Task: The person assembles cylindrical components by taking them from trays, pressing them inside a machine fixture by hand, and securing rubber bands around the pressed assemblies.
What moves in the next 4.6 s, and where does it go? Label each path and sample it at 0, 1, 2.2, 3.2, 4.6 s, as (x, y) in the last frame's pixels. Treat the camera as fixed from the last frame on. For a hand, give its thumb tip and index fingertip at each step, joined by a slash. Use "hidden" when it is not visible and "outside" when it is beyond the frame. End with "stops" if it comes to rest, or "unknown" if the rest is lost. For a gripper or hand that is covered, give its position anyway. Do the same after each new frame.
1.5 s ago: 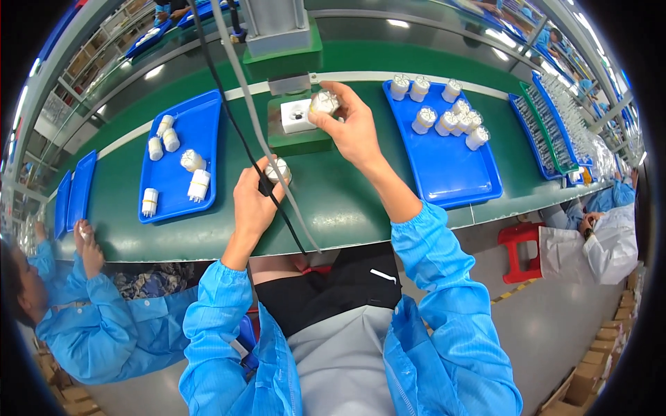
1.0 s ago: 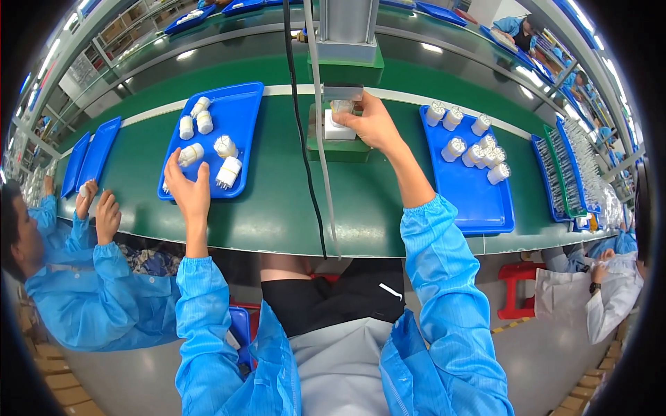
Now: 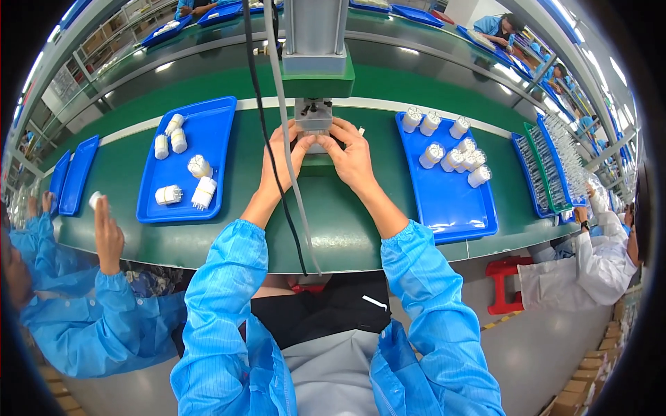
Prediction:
white cylindrical component: hidden hidden (314, 128) (306, 186) (319, 179)
left hand: (313, 137)/(308, 125) (316, 138)/(313, 120) (310, 138)/(307, 122) (316, 197)/(304, 173) (318, 180)/(315, 170)
right hand: (319, 138)/(321, 123) (325, 137)/(327, 125) (320, 139)/(321, 124) (314, 200)/(317, 177) (326, 186)/(331, 161)

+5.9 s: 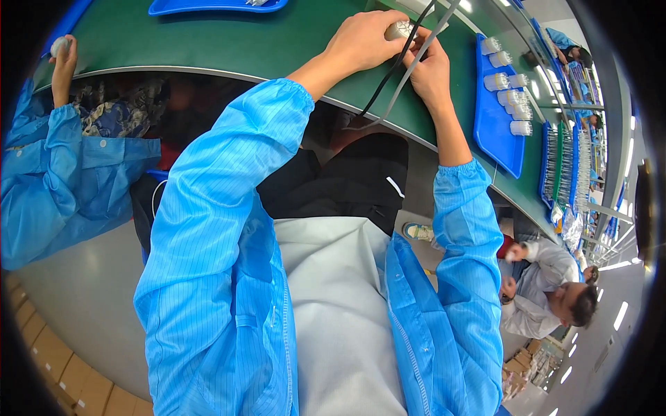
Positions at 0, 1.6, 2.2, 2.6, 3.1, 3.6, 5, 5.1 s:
white cylindrical component: (519, 111) (514, 110) outside stops
white cylindrical component: (520, 128) (503, 126) (419, 29) (427, 30) (418, 44) (408, 54) stops
left hand: (403, 40)/(403, 22) outside outside (387, 2)/outside outside (413, 2)/outside stops
right hand: (397, 45)/(406, 30) (511, 111)/(525, 109) outside outside (412, 10)/outside (409, 21)/(422, 1) (410, 23)/(419, 3) (408, 22)/(417, 4)

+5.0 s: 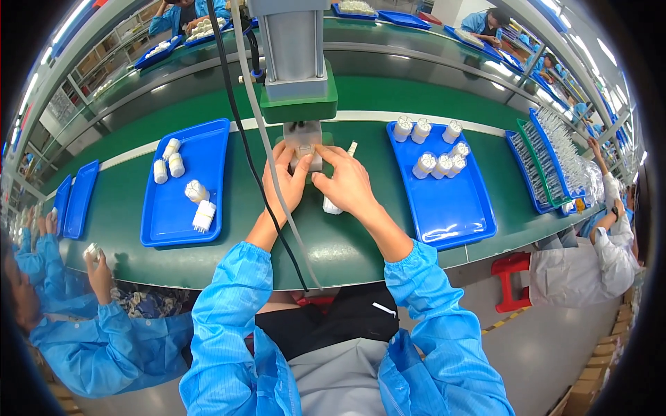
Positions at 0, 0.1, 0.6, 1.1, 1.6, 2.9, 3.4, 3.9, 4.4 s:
white cylindrical component: (305, 153) (305, 152) (305, 149) (305, 146) (269, 182) (188, 175) stops
white cylindrical component: (332, 204) (332, 202) (332, 204) (337, 205) (351, 210) (308, 144) hidden hidden hidden
left hand: (310, 157)/(301, 143) (309, 155)/(301, 143) (310, 158)/(302, 144) (312, 155)/(300, 140) (279, 190)/(265, 168) (295, 156)/(281, 132) (304, 153)/(303, 144) (303, 155)/(300, 144) (300, 154)/(297, 144)
right hand: (317, 176)/(318, 146) (317, 175)/(318, 147) (319, 177)/(319, 148) (318, 177)/(322, 147) (344, 224)/(349, 196) (309, 155)/(316, 131) (310, 153)/(310, 142) stops

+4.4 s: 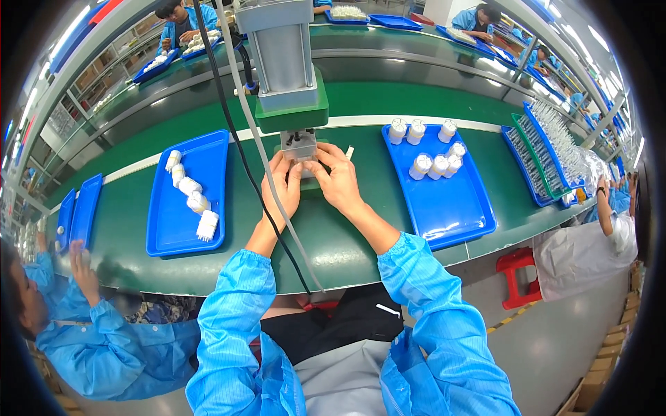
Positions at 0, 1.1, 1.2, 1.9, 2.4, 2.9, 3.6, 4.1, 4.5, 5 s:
white cylindrical component: hidden hidden (301, 153) (307, 196) (304, 208) (209, 183) (207, 174) stops
white cylindrical component: (438, 167) (438, 167) (438, 167) (438, 167) (438, 167) (433, 167) (331, 149) (302, 153) stops
white cylindrical component: (452, 166) (452, 166) (452, 166) (452, 166) (452, 166) (446, 168) (345, 167) (320, 166) (328, 164) (329, 189)
left hand: (297, 161)/(294, 152) (299, 164)/(294, 152) (297, 164)/(292, 152) (313, 202)/(301, 180) (311, 213)/(302, 196) (213, 186)/(197, 169) (289, 168)/(285, 147) (290, 169)/(292, 151) (294, 173)/(292, 156) (307, 162)/(291, 142)
right hand: (307, 162)/(310, 147) (306, 163)/(308, 149) (308, 162)/(309, 149) (313, 205)/(311, 180) (363, 192)/(364, 162) (431, 172)/(440, 154) (332, 148)/(337, 130) (304, 152)/(303, 135) (305, 154)/(300, 139) (313, 183)/(315, 141)

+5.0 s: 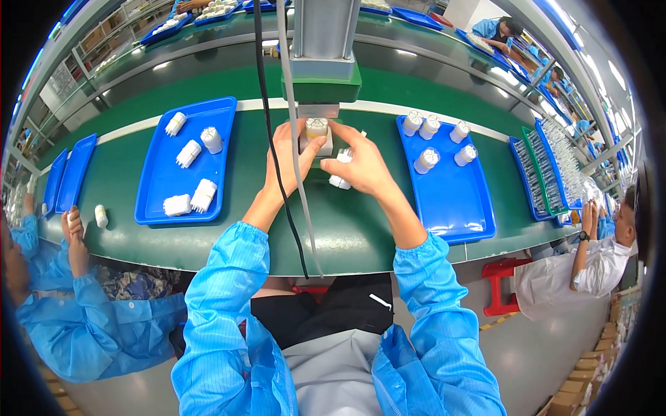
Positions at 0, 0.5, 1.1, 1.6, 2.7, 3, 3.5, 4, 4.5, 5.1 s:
white cylindrical component: (315, 130) (318, 129) (316, 131) hidden (320, 133) (303, 132) (309, 131) (306, 130) (304, 128) (295, 195)
white cylindrical component: (341, 172) (342, 172) (341, 176) (345, 175) (342, 175) (328, 175) (331, 178) (329, 174) (333, 176) (358, 208)
left hand: (321, 141)/(306, 119) (322, 137)/(310, 120) (321, 138)/(311, 123) (324, 140)/(315, 128) (324, 140)/(314, 129) (306, 139)/(299, 128) (309, 136)/(304, 124) (311, 135)/(305, 127) (307, 135)/(295, 118) (304, 208)/(298, 178)
right hand: (324, 164)/(331, 121) (326, 164)/(333, 123) (327, 168)/(333, 126) (333, 167)/(337, 130) (330, 166)/(333, 129) (316, 168)/(320, 131) (321, 168)/(321, 130) (321, 168)/(319, 129) (320, 167)/(324, 129) (342, 218)/(347, 179)

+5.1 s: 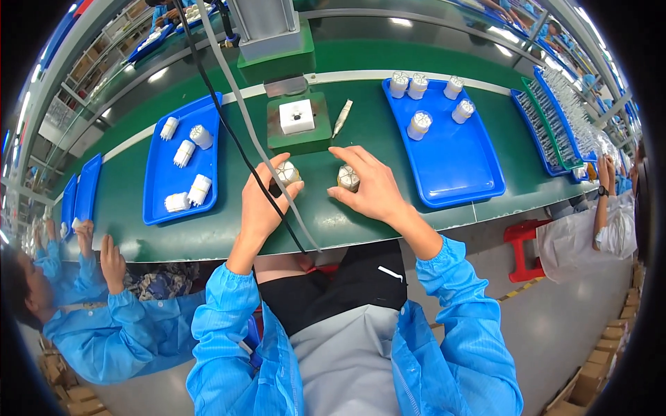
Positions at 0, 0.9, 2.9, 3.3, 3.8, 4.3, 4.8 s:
white cylindrical component: (286, 174) (210, 182) (176, 177) stops
white cylindrical component: (349, 178) (350, 180) (319, 150) (269, 157) (183, 200) (173, 207) (176, 207)
left hand: (297, 186)/(286, 157) (182, 198)/(199, 172) (306, 165)/(295, 141) (264, 173)/(247, 151) (185, 216)/(166, 204) (180, 222)/(158, 212) (179, 221)/(162, 211)
right hand: (335, 190)/(334, 150) (348, 197)/(344, 165) (327, 145)/(316, 126) (278, 150)/(269, 136) (305, 153)/(300, 152) stops

